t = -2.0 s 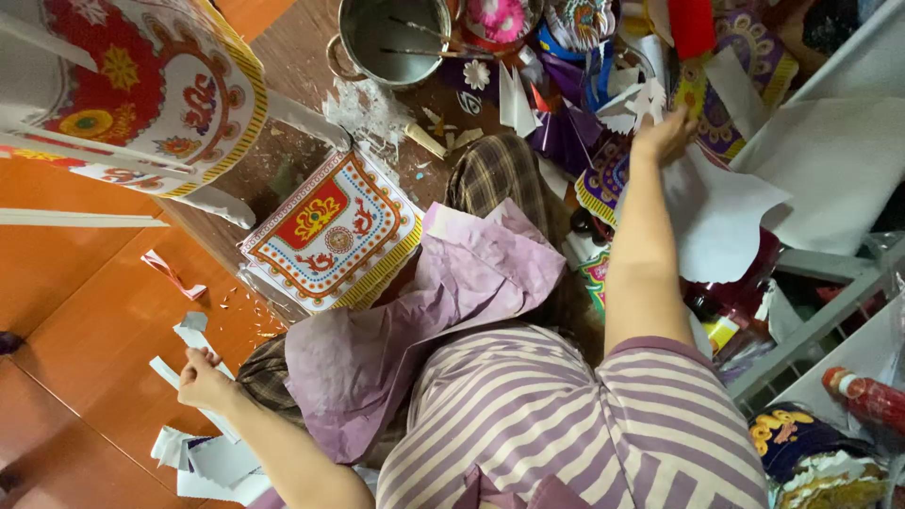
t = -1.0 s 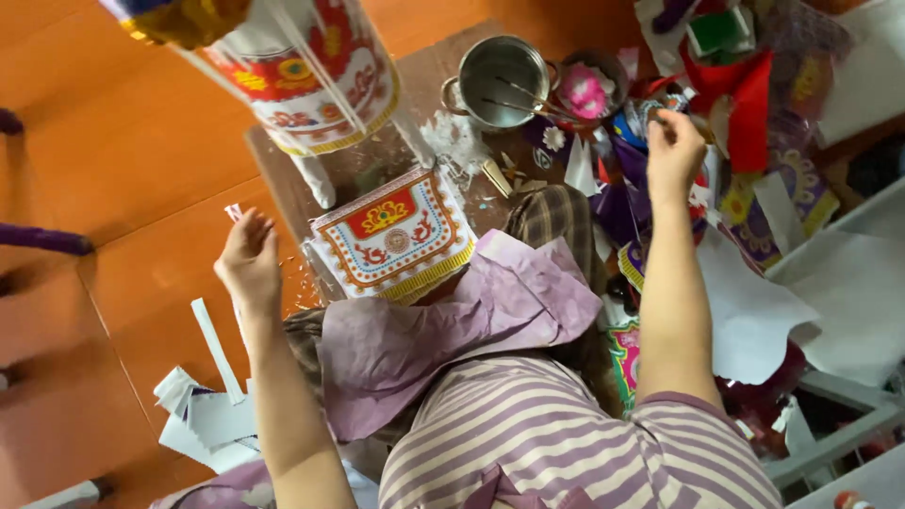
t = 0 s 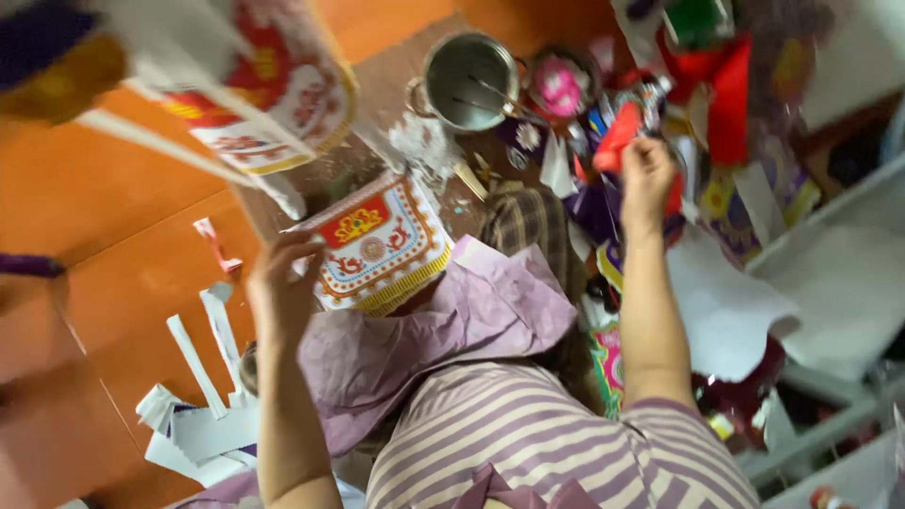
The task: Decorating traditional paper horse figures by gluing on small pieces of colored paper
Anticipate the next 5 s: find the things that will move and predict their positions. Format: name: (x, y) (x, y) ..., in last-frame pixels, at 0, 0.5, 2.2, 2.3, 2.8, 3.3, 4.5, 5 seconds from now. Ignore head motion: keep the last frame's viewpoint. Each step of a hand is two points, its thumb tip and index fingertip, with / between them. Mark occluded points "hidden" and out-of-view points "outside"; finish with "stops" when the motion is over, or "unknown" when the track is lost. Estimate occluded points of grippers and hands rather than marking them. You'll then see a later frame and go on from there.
red paper mane cutout: (618, 137) (278, 239) outside outside outside outside hidden hidden
small red serrated paper cutout: (673, 191) (663, 214) stops
left hand: (323, 253)/(321, 247) (333, 224)/(307, 207) outside outside (2, 108)/outside (39, 119)/outside (38, 188)/(54, 150) unknown
right hand: (623, 149)/(623, 148) (356, 228)/(347, 172) unknown

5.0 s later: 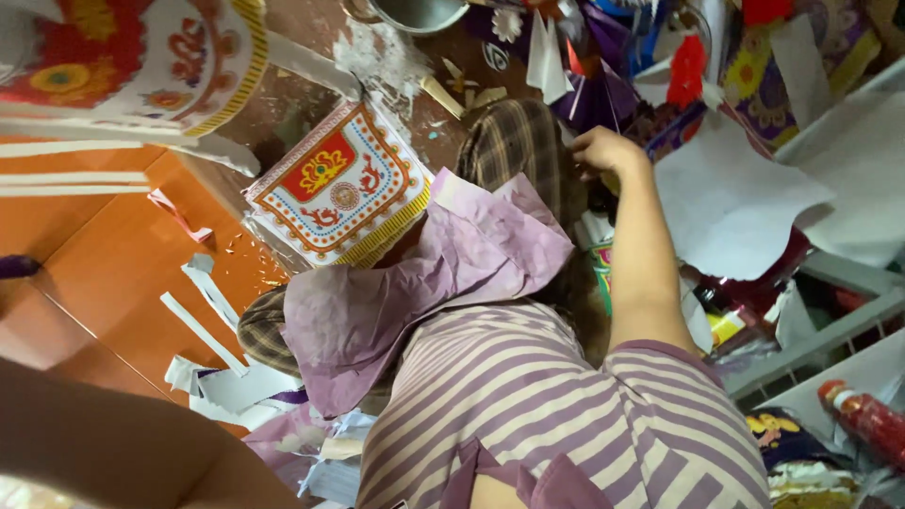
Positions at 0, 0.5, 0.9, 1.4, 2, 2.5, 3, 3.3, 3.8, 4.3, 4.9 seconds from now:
folded white paper ear: (540, 59) (540, 59) (530, 65) (407, 175) (342, 262) (379, 264) (372, 257) (363, 271) (325, 275) (318, 283) (346, 279)
folded white paper ear: (554, 62) (554, 62) (542, 65) (420, 168) (393, 179) stops
right hand: (576, 153)/(569, 150) (575, 104)/(575, 98) (549, 88)/(559, 73) (452, 183)/(440, 157) (414, 203)/(396, 195) (389, 265)/(380, 264) (389, 243)/(387, 236) (378, 252)/(377, 246) (374, 304)/(359, 261) (377, 301)/(358, 254) (380, 242)/(377, 235)

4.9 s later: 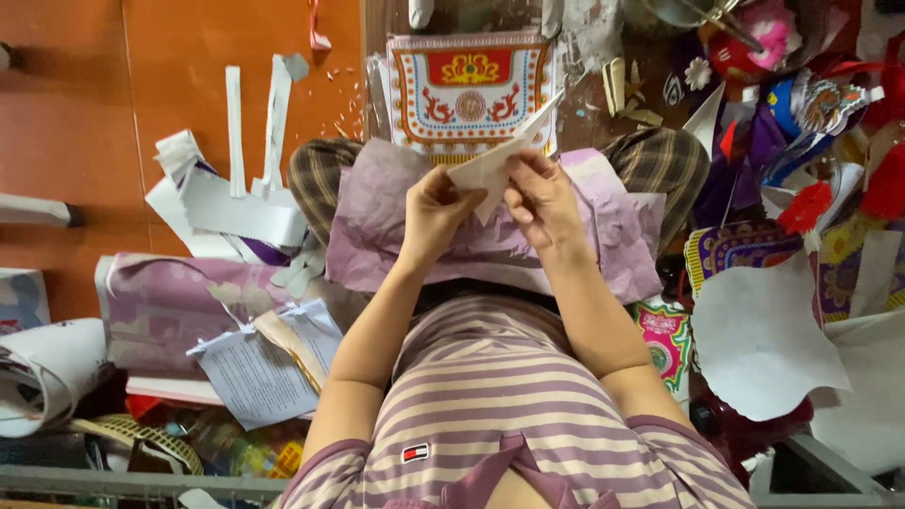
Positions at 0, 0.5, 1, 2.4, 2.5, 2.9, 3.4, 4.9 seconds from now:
folded white paper ear: (488, 171) (494, 167) (501, 233) (503, 194) (501, 191) (496, 195) (493, 166) (512, 160)
left hand: (483, 195)/(470, 176) (468, 175)/(468, 171) (477, 221)/(488, 217) (481, 196)/(487, 197) (476, 199)/(484, 203) (489, 205)/(491, 195) (487, 212)/(491, 170) (487, 190)/(495, 187)
right hand: (515, 164)/(521, 156) (524, 164)/(528, 160) (516, 230)/(513, 226) (522, 202)/(536, 199) (528, 197)/(542, 194) (518, 212)/(528, 203) (489, 225)/(492, 227) (533, 168)/(535, 159)

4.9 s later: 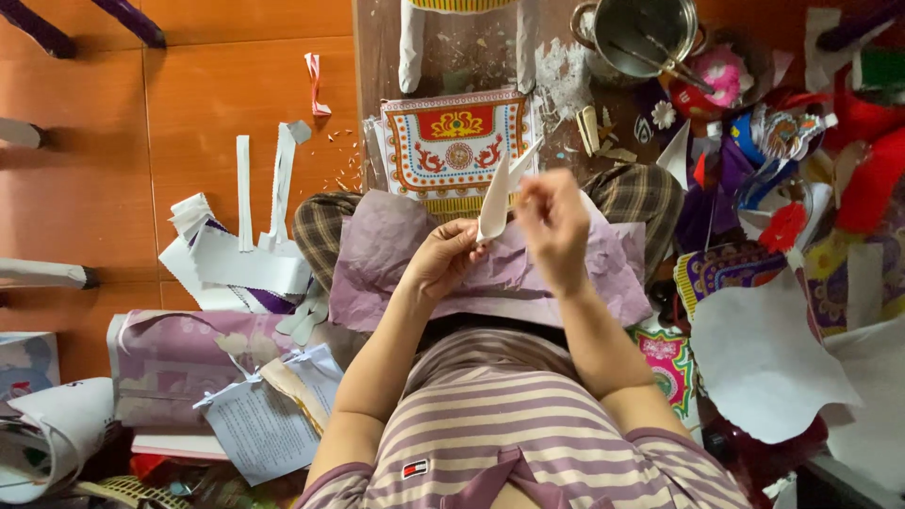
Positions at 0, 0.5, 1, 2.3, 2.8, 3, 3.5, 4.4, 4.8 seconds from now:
folded white paper ear: (495, 201) (506, 216) (489, 183) (480, 176) (518, 217) (519, 219) (529, 203) (484, 133) (485, 142)
small cream stapler: (587, 130) (587, 130) (598, 118) (534, 225) (499, 245) (502, 243) (503, 225) hidden hidden
left hand: (475, 229)/(482, 226) (485, 240)/(490, 238) (469, 217)/(475, 215) (464, 209)/(460, 201) (477, 232)/(482, 225) (479, 236)/(487, 224) (486, 228)/(493, 202) (470, 164)/(467, 149) (476, 168)/(466, 151)
right hand: (509, 200)/(509, 191) (513, 170)/(513, 176) (599, 120)/(610, 123) (518, 231)/(523, 206) (487, 263)/(493, 226) (482, 259)/(487, 235) (486, 221)/(498, 235) (526, 178)/(525, 166) (516, 189)/(513, 182)

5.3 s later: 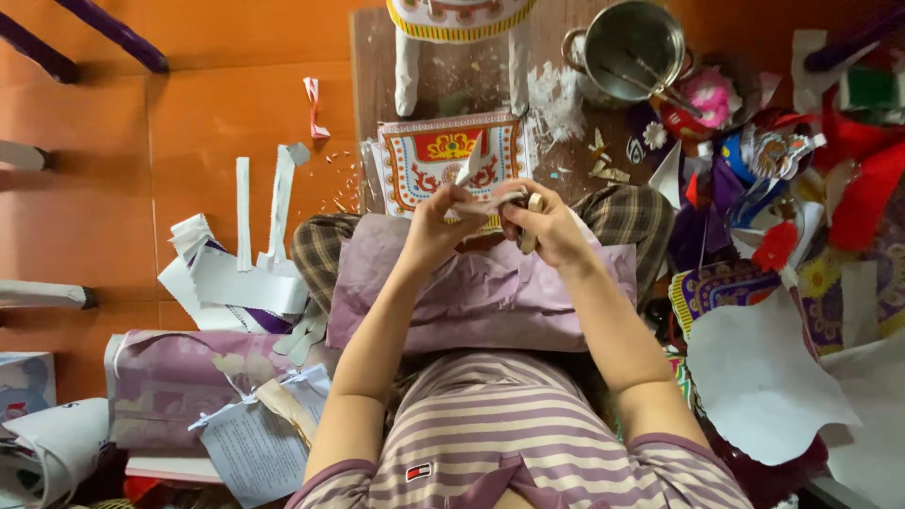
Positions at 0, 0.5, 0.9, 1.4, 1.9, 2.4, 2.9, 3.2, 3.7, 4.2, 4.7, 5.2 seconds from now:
folded white paper ear: (488, 205) (467, 234) (475, 235) (481, 231) (489, 258) (478, 250) (464, 236) (483, 218) (483, 210) (476, 203) (505, 235) (514, 231)
small cream stapler: (530, 222) (525, 266) (519, 275) (527, 275) (513, 279) (503, 284) (495, 273) (500, 269) (492, 267) (500, 246) (487, 266) (499, 251)
left hand: (490, 227)/(478, 202) (485, 248)/(470, 231) (459, 244)/(459, 241) (451, 235)/(455, 231) (460, 249)/(471, 249) (468, 251)/(463, 227) (462, 257)/(465, 221) (463, 255)/(461, 214) (455, 239)/(460, 239) (454, 237)/(451, 231) (464, 254)/(473, 245) (477, 258)/(491, 229)
right hand: (506, 211)/(500, 187) (495, 225)/(497, 216) (522, 221)/(519, 224) (525, 217)/(524, 219) (507, 237)/(507, 235) (488, 246)/(496, 243) (466, 267)/(467, 265) (466, 257)/(471, 251) (458, 257)/(466, 229) (502, 248)/(496, 204) (472, 276)/(478, 255) (479, 252)/(481, 245)

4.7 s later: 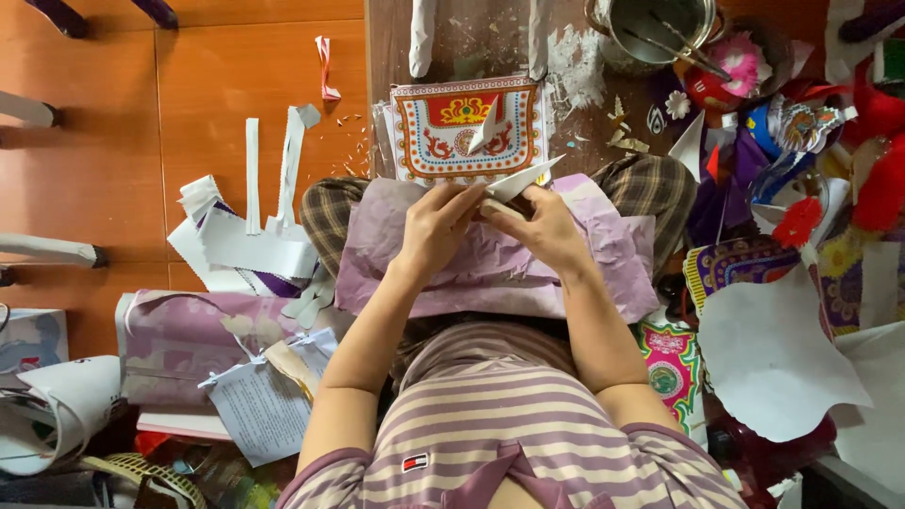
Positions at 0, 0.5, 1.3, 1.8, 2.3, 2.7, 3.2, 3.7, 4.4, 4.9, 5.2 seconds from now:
folded white paper ear: (520, 178) (529, 175) (508, 151) (506, 146) (498, 137) (492, 134) (510, 137) (526, 161) (529, 161) (520, 141) (522, 130)
small cream stapler: (501, 211) (507, 198) hidden hidden (589, 115) stops
small gold paper piece: hidden hidden hidden hidden hidden hidden hidden (644, 79) (644, 79) (638, 101) (641, 94)
left hand: (476, 198)/(486, 188) (489, 203)/(506, 171) (491, 172)/(486, 170) (489, 156)/(493, 153) (484, 148)/(491, 148) (482, 144)/(488, 144) (492, 145)/(492, 153) (516, 174)/(519, 181) (510, 166)/(516, 170) (505, 137)/(514, 146) (506, 132)/(516, 145)
right hand: (484, 222)/(491, 201) (491, 197)/(494, 191) (530, 135)/(520, 118) (556, 97)/(554, 91) outside (611, 39)/outside (584, 92)/(582, 54) (526, 169)/(522, 169) (581, 128)/(582, 133) (649, 117)/(650, 100) (646, 113)/(646, 110)

